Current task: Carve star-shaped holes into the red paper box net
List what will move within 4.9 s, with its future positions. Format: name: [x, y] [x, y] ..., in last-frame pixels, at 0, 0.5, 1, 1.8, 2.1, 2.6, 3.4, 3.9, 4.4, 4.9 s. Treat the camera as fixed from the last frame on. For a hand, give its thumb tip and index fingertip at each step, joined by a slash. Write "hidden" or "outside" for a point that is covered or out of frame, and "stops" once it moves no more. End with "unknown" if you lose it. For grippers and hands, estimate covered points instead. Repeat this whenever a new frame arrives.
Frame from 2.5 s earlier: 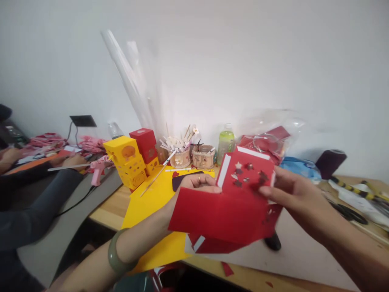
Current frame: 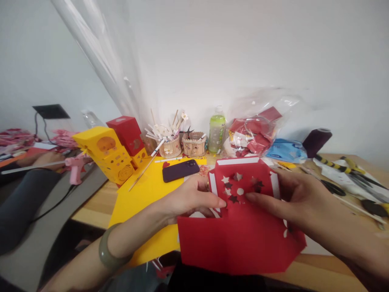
red paper box net: [244, 223] [260, 229] [222, 174] [223, 186] [217, 186] [215, 188] [211, 195] [213, 202] [218, 204] [214, 197]
left hand: [227, 208]/[228, 203] [236, 211]/[238, 195] [233, 192]/[232, 184] [226, 193]/[224, 182] [219, 195]/[222, 187] [218, 200]/[222, 190] [220, 216]/[227, 201] [224, 222]/[232, 208] [225, 224]/[234, 208] [225, 226]/[233, 209]
right hand: [242, 199]/[249, 199] [240, 184]/[237, 187] [246, 206]/[240, 191] [250, 214]/[239, 194] [248, 215]/[235, 197] [243, 210]/[235, 199] [240, 205]/[239, 204] [240, 208]/[241, 209] [244, 204]/[245, 211] [240, 203]/[245, 210]

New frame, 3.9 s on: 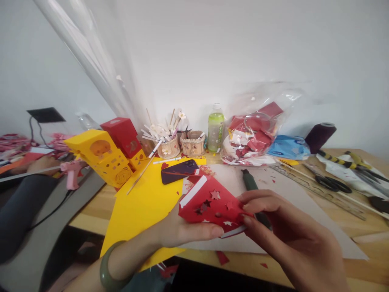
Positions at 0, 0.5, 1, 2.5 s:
red paper box net: [211, 207] [216, 210] [212, 203] [219, 195]
left hand: [224, 230]/[233, 213] [225, 232]/[235, 213] [225, 234]/[233, 215] [227, 204]/[226, 189]

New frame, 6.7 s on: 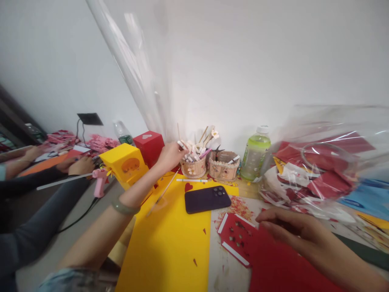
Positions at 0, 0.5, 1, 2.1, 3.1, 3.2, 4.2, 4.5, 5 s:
red paper box net: [277, 261] [277, 261] [277, 261] [277, 261] [277, 261] [277, 261] [276, 281] [276, 285] outside
white marker with green tip: hidden hidden [192, 133] [325, 229] [298, 253] [298, 253] [303, 248] [302, 247] [305, 244]
right hand: [258, 222]/[256, 229] [257, 226]/[258, 236] [256, 227]/[257, 237] [305, 213]/[296, 227] [258, 237]/[271, 249] [257, 237]/[270, 250] [261, 230]/[273, 240] [259, 230]/[271, 241] [263, 228]/[273, 237]

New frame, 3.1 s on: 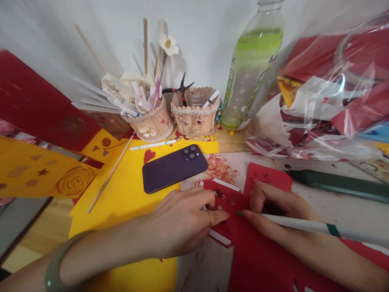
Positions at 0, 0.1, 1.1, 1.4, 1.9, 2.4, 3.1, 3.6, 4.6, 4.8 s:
red paper box net: [258, 247] [258, 247] [267, 256] [265, 255] [256, 253] stops
white marker with green tip: [310, 226] [310, 226] [322, 222] [320, 220] [325, 214] [325, 212] [314, 228] [305, 229] [299, 229] [297, 230]
left hand: [214, 215]/[229, 218] [214, 216]/[230, 216] [222, 226]/[230, 217] [226, 222]/[235, 221] [234, 219]/[229, 216] [224, 212]/[229, 219] [222, 230]/[227, 215] [222, 235]/[227, 220] [224, 236]/[226, 221] [223, 238]/[226, 221]
right hand: [245, 207]/[264, 221] [245, 207]/[262, 221] [252, 202]/[270, 213] [250, 203]/[267, 213] [256, 197]/[271, 208] [258, 196]/[273, 207] [247, 213]/[265, 225] [239, 213]/[254, 222] [237, 213]/[253, 223] [239, 218]/[253, 225]

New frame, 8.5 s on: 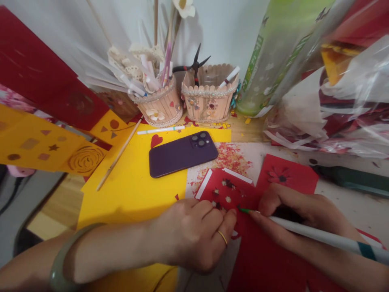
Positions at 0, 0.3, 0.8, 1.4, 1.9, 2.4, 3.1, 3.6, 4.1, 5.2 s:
right hand: [249, 213]/[271, 225] [252, 209]/[270, 222] [250, 211]/[270, 225] [252, 206]/[270, 222] [254, 206]/[270, 221] [258, 204]/[274, 221] [255, 208]/[271, 221] stops

